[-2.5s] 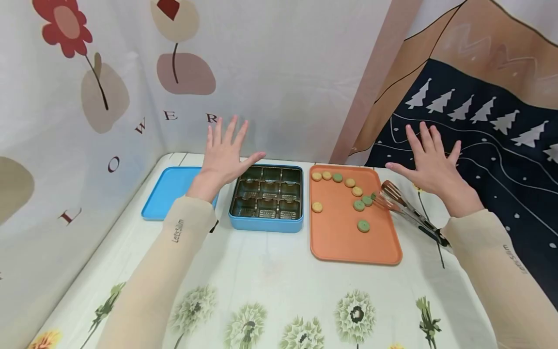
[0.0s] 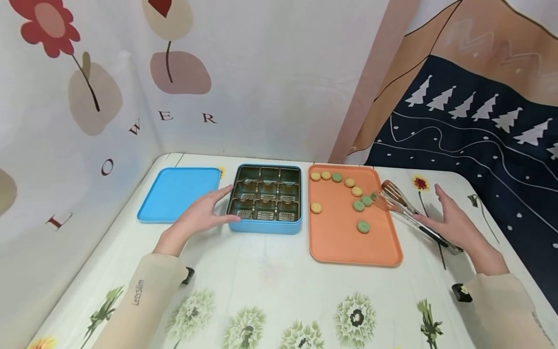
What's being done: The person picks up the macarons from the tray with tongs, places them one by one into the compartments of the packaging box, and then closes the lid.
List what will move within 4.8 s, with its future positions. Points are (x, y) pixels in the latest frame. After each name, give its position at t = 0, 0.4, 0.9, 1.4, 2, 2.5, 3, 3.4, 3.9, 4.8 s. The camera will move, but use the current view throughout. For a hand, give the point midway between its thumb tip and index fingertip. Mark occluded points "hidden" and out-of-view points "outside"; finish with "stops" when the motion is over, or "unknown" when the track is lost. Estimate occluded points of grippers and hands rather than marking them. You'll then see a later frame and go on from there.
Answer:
metal tongs: (412, 214) (412, 214) (411, 213) (410, 213) (408, 211) (404, 214) (403, 223) (400, 230) (398, 230) (393, 221)
right hand: (420, 199) (414, 210) (408, 217) (407, 217) (406, 218) (407, 222) (407, 231) (407, 237) (406, 235) (401, 224)

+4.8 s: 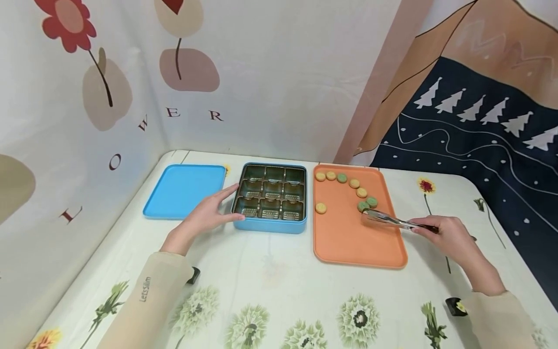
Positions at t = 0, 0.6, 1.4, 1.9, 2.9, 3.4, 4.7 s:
metal tongs: (399, 223) (390, 212) (370, 199) (354, 195) (327, 201) (321, 206) (327, 200)
right hand: (406, 226) (398, 216) (378, 203) (360, 199) (332, 204) (326, 209) (332, 204)

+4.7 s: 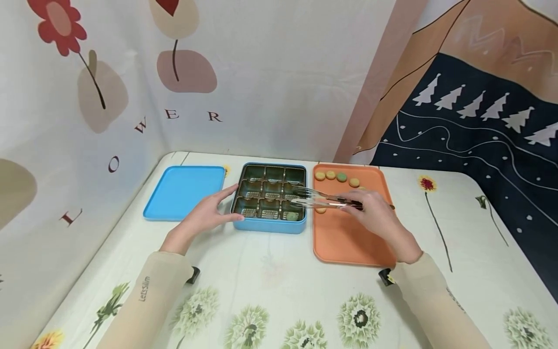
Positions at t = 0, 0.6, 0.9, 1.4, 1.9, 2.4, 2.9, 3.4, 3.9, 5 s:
metal tongs: (327, 200) (338, 198) (341, 197) (345, 201) (349, 206) (348, 210) (347, 213) (346, 209) (346, 202) (318, 198)
right hand: (332, 204) (341, 201) (346, 202) (351, 206) (355, 209) (353, 215) (353, 219) (353, 216) (352, 208) (323, 204)

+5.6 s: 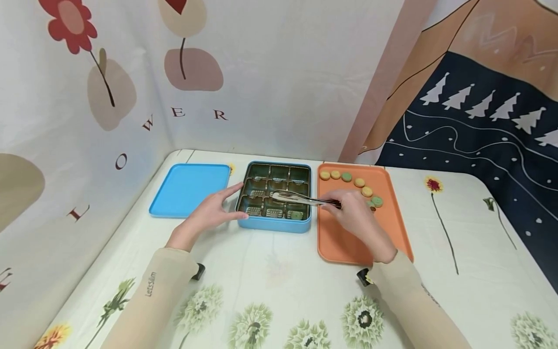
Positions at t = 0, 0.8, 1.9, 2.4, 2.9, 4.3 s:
metal tongs: (305, 200) (300, 203) (308, 194) (319, 190) (335, 189) (365, 194)
right hand: (312, 204) (305, 206) (313, 201) (322, 198) (337, 197) (374, 207)

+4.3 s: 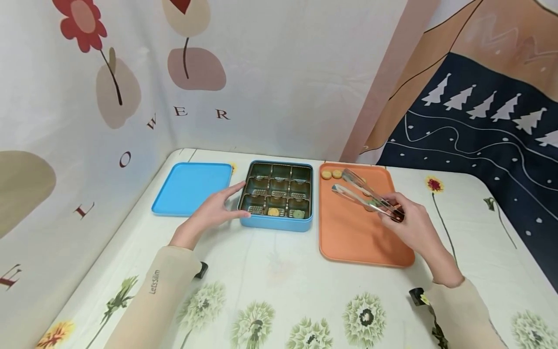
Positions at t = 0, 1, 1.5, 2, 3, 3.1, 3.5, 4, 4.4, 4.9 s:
metal tongs: (366, 195) (379, 203) (385, 207) (390, 211) (393, 216) (393, 216) (393, 216) (392, 216) (389, 214) (382, 210)
green macaron: (371, 205) (371, 205) (371, 205) (371, 204) (370, 203) (370, 203) (371, 201) (370, 201) (367, 198) (359, 196)
right hand: (375, 207) (387, 214) (392, 217) (398, 221) (399, 226) (399, 226) (399, 226) (398, 224) (394, 221) (388, 218)

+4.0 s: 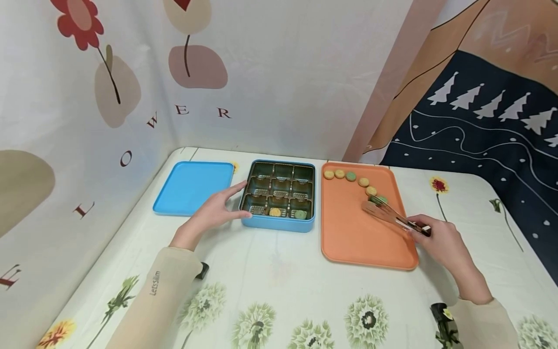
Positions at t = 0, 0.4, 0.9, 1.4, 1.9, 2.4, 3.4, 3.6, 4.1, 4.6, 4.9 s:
metal tongs: (396, 217) (392, 215) (385, 211) (374, 206) (363, 201) (351, 198) (316, 195) (310, 194) (297, 195) (288, 199) (284, 201)
green macaron: (373, 202) (370, 199) (362, 197) (350, 193) (339, 191) (328, 187) hidden hidden hidden hidden hidden
right hand: (401, 226) (398, 222) (391, 220) (379, 215) (370, 212) (358, 206) (320, 204) (314, 204) (301, 202) (293, 205) (290, 207)

